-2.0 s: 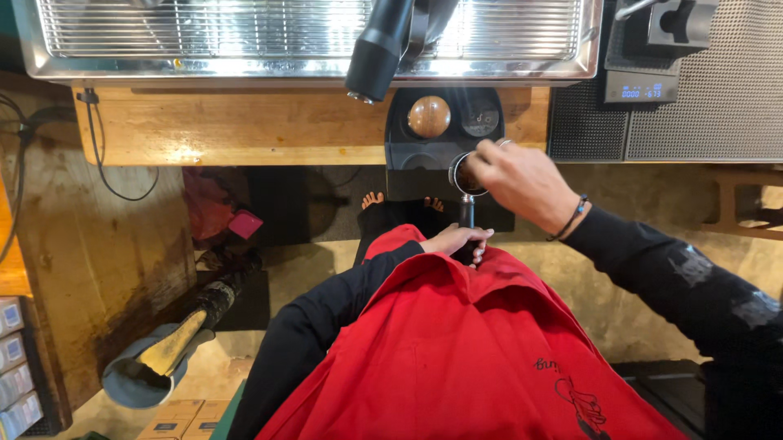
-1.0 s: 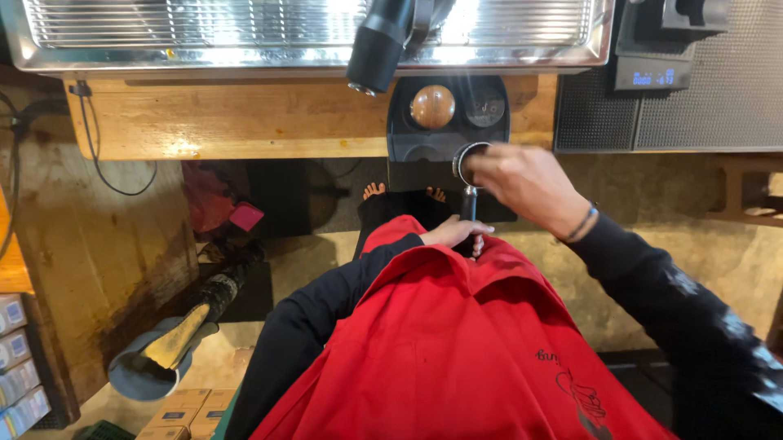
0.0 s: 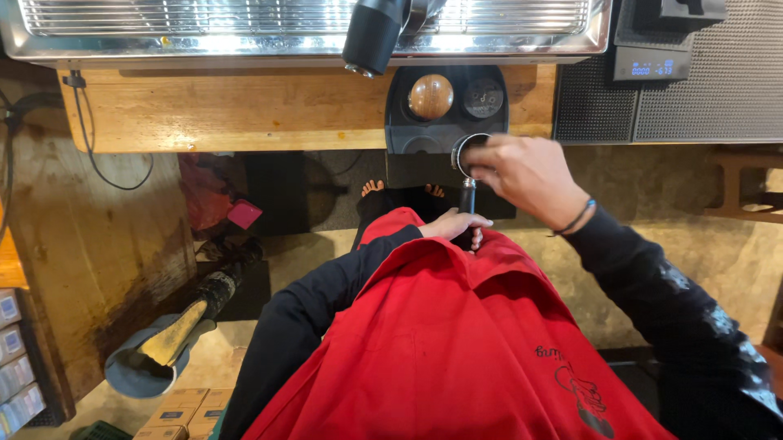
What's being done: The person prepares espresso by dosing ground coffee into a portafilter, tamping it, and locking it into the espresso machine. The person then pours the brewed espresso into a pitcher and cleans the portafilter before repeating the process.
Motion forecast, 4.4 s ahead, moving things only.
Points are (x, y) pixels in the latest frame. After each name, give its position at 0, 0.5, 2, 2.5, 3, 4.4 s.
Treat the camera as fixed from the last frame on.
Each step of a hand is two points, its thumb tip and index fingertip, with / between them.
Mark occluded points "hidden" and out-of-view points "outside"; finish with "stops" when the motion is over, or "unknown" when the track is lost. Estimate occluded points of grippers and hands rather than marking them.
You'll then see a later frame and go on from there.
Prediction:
small needle stirring tool: (473, 159) (472, 159) (486, 145) (495, 162) (513, 178) (530, 90)
left hand: (491, 226)/(481, 235) (490, 226)/(480, 236) (491, 226)/(481, 236) (493, 225)/(483, 235) (494, 223)/(484, 231) (429, 186)/(464, 202)
right hand: (477, 172)/(479, 167) (476, 171)/(478, 168) (480, 150)/(490, 153) (500, 171)/(497, 165) (517, 193)/(519, 179) (468, 184)/(462, 207)

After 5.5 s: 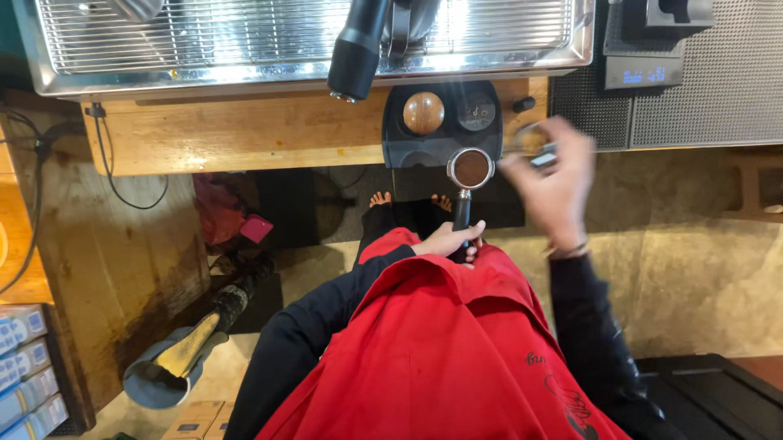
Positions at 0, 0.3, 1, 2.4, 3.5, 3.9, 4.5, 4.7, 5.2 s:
black-handled portafilter: (466, 196) (464, 190) (464, 195) (463, 193) (461, 212) (462, 201) (470, 203) (469, 194) (438, 200)
metal dosing ring: (533, 144) (592, 116) stops
round black coffee distributor: (476, 112) (476, 112) (471, 164) (485, 154) (476, 111) stops
wooden-handled tamper: (423, 112) (423, 112) (423, 112) (423, 112) (463, 167) (464, 158) (427, 123) (412, 109) (412, 109)
left hand: (486, 225)/(480, 244) (485, 218)/(478, 242) (484, 225)/(478, 245) (485, 218)/(476, 242) (485, 235)/(479, 251) (488, 237)/(480, 250) (490, 223)/(479, 241) (489, 229)/(482, 237) (418, 221)/(382, 166)
right hand: (503, 161)/(541, 124) (542, 128)/(574, 104) (493, 180)/(454, 172) (469, 177)/(474, 129) (474, 196)/(461, 195) (461, 167)/(468, 169) (429, 122)/(399, 106) (458, 150)/(469, 116) (419, 225)/(424, 230)

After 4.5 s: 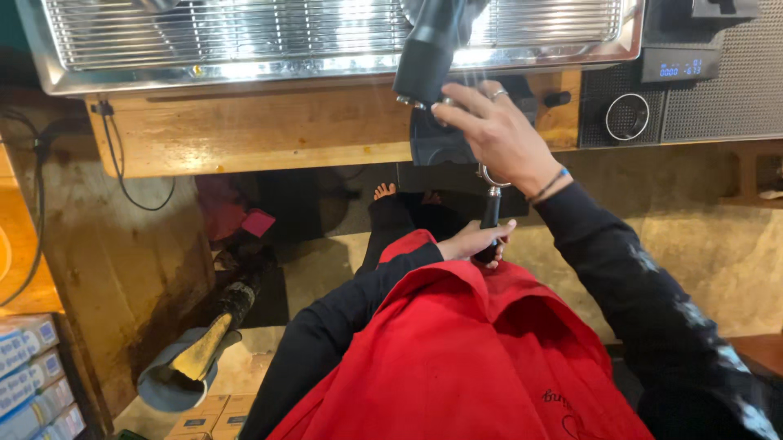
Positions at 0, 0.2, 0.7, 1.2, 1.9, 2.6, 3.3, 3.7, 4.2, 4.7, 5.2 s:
black-handled portafilter: (494, 200) (493, 191) (469, 199) (296, 110) (88, 5) (102, 17) (102, 17) (102, 17) (102, 17) (102, 17) hidden
wooden-handled tamper: (465, 122) (452, 108) (452, 108) (452, 108) (452, 108) (452, 108) (452, 108) (452, 108) (452, 108) (452, 108) hidden
steel pitcher: outside outside outside outside outside outside outside outside (500, 105) (360, 205) (33, 196)
left hand: (515, 220)/(504, 239) (516, 227)/(507, 235) (456, 224)/(420, 168) (305, 239)/(322, 224) (9, 197)/(56, 174) (213, 239)/(228, 218) (317, 262)/(331, 246) (347, 281)/(349, 271) (321, 301)/(327, 293) (153, 350)/(167, 341) outside/(0, 422)
right hand: (470, 121)/(441, 105) (497, 150)/(513, 115) (449, 225)/(454, 231) (262, 154)/(277, 156) outside (463, 79)/(471, 65) (517, 5)/(496, 52) (545, 40)/(551, 61) (552, 134)/(563, 172) (387, 217)/(407, 243) outside

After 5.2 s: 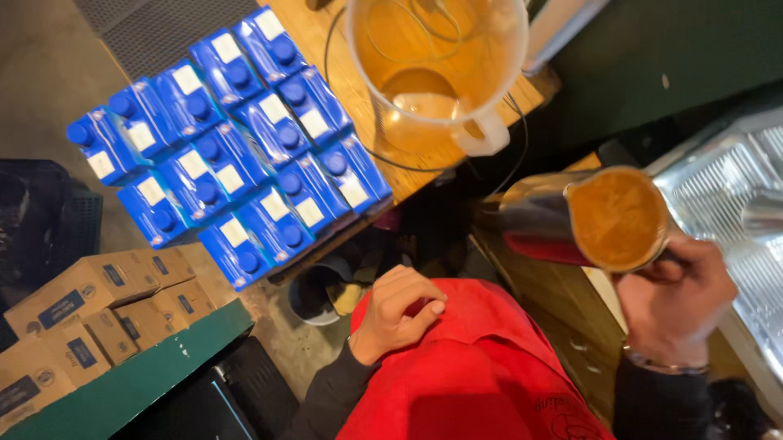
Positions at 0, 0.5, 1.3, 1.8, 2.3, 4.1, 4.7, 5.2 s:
steel pitcher: (593, 220) (621, 65) (603, 16) (577, 1) (550, 2) (771, 397) outside outside
left hand: (443, 300)/(442, 302) (420, 274)/(419, 280) (428, 283)/(429, 287) (432, 294)/(433, 294) (434, 302)/(437, 300) outside unknown
right hand: (673, 244)/(686, 278) (722, 43)/(748, 65) outside/(682, 19) outside/(658, 15) outside/(646, 16) outside outside outside

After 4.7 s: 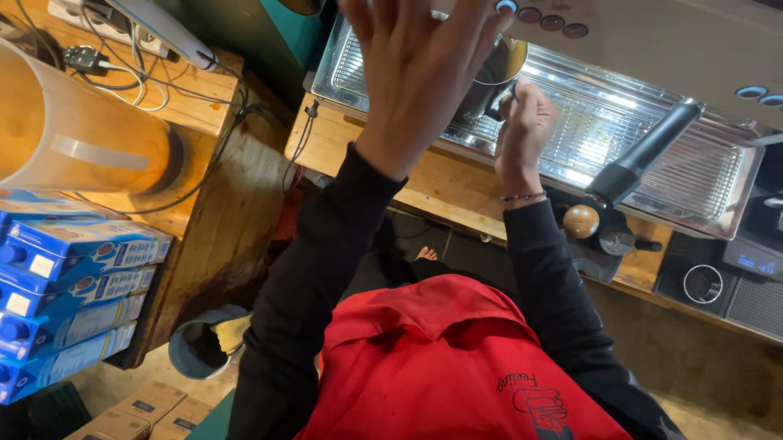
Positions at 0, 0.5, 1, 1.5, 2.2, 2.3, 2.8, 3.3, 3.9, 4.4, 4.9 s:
black-handled portafilter: (648, 149) (645, 158) (617, 107) (337, 244) (203, 337) (215, 330) (215, 325) (197, 333) (168, 361) (180, 352) (181, 354)
tan cleaning cloth: (232, 332) (232, 332) (232, 332) (232, 332) (232, 332) (232, 332) (237, 354) (198, 385) (178, 368) (211, 354) (103, 414)
right hand: (524, 81)/(521, 116) (690, 146)/(644, 142) (594, 88)/(595, 116) (344, 284)/(347, 276) (227, 325)/(220, 317) (236, 317)/(229, 310) (243, 315)/(235, 307) (222, 330)/(225, 329) (200, 368)/(201, 363) (204, 356)/(204, 356) (208, 349)/(206, 355)

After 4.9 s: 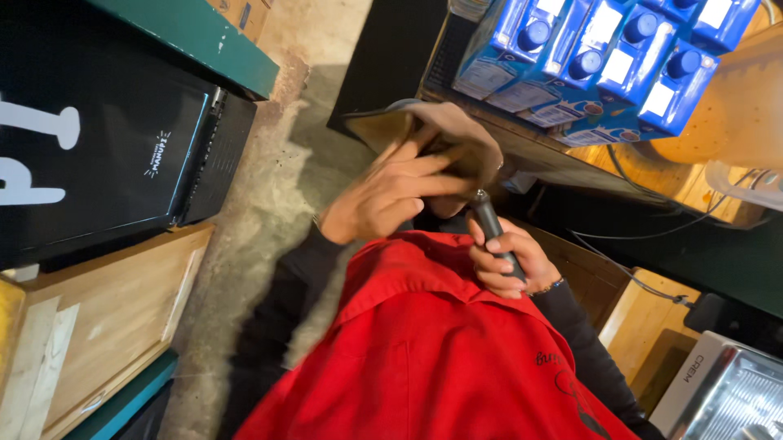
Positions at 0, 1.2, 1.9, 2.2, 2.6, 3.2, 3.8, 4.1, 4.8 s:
black-handled portafilter: (486, 214) (578, 248) outside outside outside outside outside outside outside
tan cleaning cloth: (440, 144) (429, 174) stops
left hand: (419, 198)/(470, 185) (422, 151)/(426, 120) outside outside outside outside outside outside outside
right hand: (490, 246)/(479, 238) (536, 311)/(531, 297) outside outside outside outside outside outside outside

